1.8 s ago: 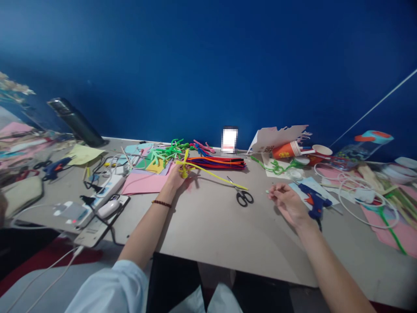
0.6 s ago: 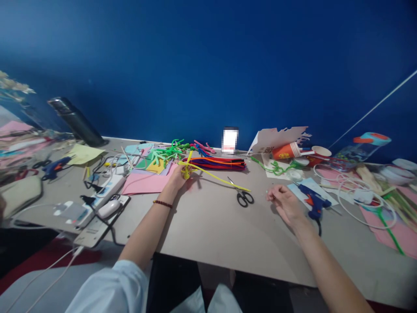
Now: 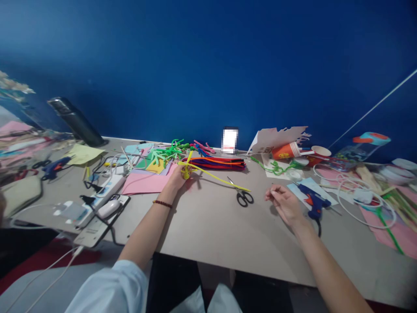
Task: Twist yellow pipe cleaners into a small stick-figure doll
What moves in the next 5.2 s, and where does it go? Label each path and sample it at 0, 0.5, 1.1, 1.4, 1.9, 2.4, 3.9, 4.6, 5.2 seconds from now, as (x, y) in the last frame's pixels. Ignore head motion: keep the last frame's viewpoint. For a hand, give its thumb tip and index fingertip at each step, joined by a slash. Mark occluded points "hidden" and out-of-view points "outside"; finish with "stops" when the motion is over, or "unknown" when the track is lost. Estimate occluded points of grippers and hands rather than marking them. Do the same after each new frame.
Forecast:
yellow pipe cleaner stick figure: (188, 167) (192, 168) (198, 169) (207, 174) (210, 179) (210, 178) (218, 187) (219, 189) (216, 180)
right hand: (270, 191)/(272, 192) (265, 191)/(264, 184) (266, 191)/(259, 188) (235, 194)/(230, 186) (218, 178)/(219, 179) (222, 174)/(222, 177) (222, 174)/(224, 175) (221, 173)/(221, 177) (217, 177)/(214, 179)

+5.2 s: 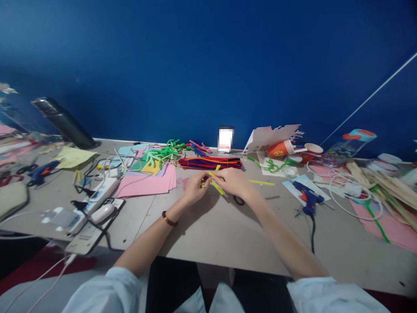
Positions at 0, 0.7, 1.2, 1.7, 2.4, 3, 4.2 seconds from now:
yellow pipe cleaner stick figure: (213, 180) (213, 178) (209, 175) (206, 176) (219, 194) (215, 186) (220, 194)
left hand: (212, 181)/(212, 181) (209, 179)/(211, 179) (208, 174)/(208, 176) (208, 175)/(209, 175) (221, 194)/(219, 197) (213, 184)/(213, 185) (221, 194)/(220, 196)
right hand: (214, 177)/(211, 179) (213, 172)/(210, 175) (211, 174)/(208, 176) (213, 177)/(211, 180) (221, 185)/(221, 187) (219, 180)/(218, 183) (226, 183)/(225, 185)

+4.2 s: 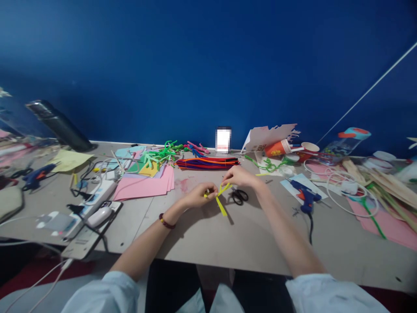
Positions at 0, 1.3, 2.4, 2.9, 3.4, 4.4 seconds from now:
yellow pipe cleaner stick figure: (218, 195) (212, 181) (215, 190) (208, 179) (210, 182) (214, 183)
left hand: (219, 195)/(218, 197) (211, 180)/(210, 183) (217, 187)/(214, 190) (208, 177)/(206, 179) (211, 181)/(209, 183) (212, 180)/(216, 181)
right hand: (223, 184)/(222, 185) (222, 184)/(220, 187) (215, 183)/(213, 185) (220, 175)/(217, 178) (223, 180)/(220, 183) (227, 174)/(225, 176)

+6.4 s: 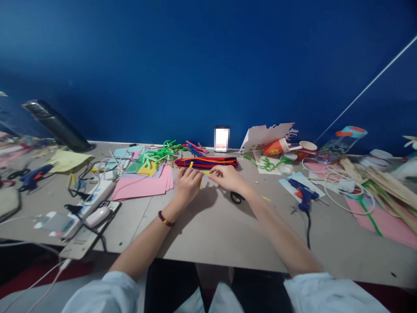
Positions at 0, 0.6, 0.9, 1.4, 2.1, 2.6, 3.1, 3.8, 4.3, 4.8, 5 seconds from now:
yellow pipe cleaner stick figure: (203, 175) (202, 174) (203, 174) (202, 177) (201, 175) (202, 178) (182, 169) (183, 168) (189, 169) stops
left hand: (201, 175)/(204, 177) (202, 176)/(205, 176) (203, 176)/(206, 177) (200, 175)/(203, 177) (202, 173)/(201, 175) (202, 171)/(205, 176) (181, 161)/(182, 165) (181, 160)/(182, 165) (188, 163)/(189, 169) (191, 166)/(193, 171) (191, 166)/(194, 171)
right hand: (209, 177)/(209, 176) (209, 176)/(206, 173) (207, 173)/(205, 175) (205, 178)/(201, 175) (209, 173)/(207, 175) (211, 176)/(212, 179) (227, 168)/(225, 172) (247, 145)/(243, 143) (249, 148)/(244, 148) (268, 145)/(259, 149) (266, 147)/(261, 143)

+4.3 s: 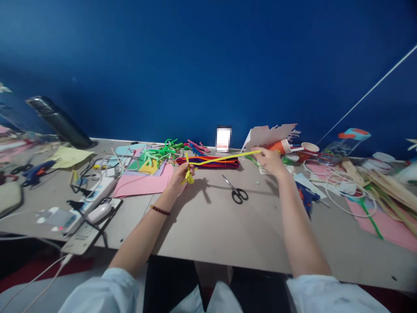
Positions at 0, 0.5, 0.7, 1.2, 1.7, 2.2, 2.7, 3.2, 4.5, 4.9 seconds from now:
yellow pipe cleaner stick figure: (191, 168) (192, 169) (192, 170) (195, 175) (197, 182) (198, 182) (203, 182) (202, 181) (207, 187) (206, 186)
left hand: (190, 161)/(191, 168) (193, 164)/(194, 170) (193, 165)/(195, 170) (196, 169)/(194, 177) (197, 173)/(192, 182) (199, 178)/(197, 188) (203, 180)/(207, 185) (201, 177)/(210, 178) (208, 185)/(211, 192) (207, 184)/(211, 191)
right hand: (251, 148)/(246, 148) (270, 145)/(261, 149) (268, 147)/(263, 143) (263, 148)/(253, 147) (266, 149)/(261, 149) (253, 148)/(247, 145) (229, 154)/(217, 154) (227, 157)/(213, 161) (218, 175)/(217, 177) (226, 166)/(226, 169)

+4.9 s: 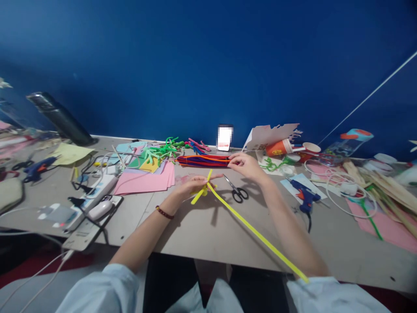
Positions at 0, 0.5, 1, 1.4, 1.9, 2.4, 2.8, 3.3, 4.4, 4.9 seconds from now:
yellow pipe cleaner stick figure: (207, 185) (210, 188) (209, 187) (209, 186) (209, 181) (204, 173) (207, 177) (210, 175) (208, 180) (208, 178)
left hand: (208, 183)/(212, 190) (212, 187)/(214, 193) (210, 185)/(215, 192) (211, 184)/(214, 189) (211, 178)/(211, 185) (204, 171)/(206, 177) (205, 174)/(209, 179) (212, 178)/(209, 173) (209, 173)/(209, 179) (202, 166)/(206, 168)
right hand: (227, 165)/(227, 168) (220, 176)/(219, 180) (247, 158)/(246, 161) (265, 157)/(266, 159) (261, 151)/(259, 152) (210, 179)/(207, 168) (208, 175)/(207, 173) (211, 170)/(213, 170) (211, 172)/(208, 173) (211, 169)/(212, 171)

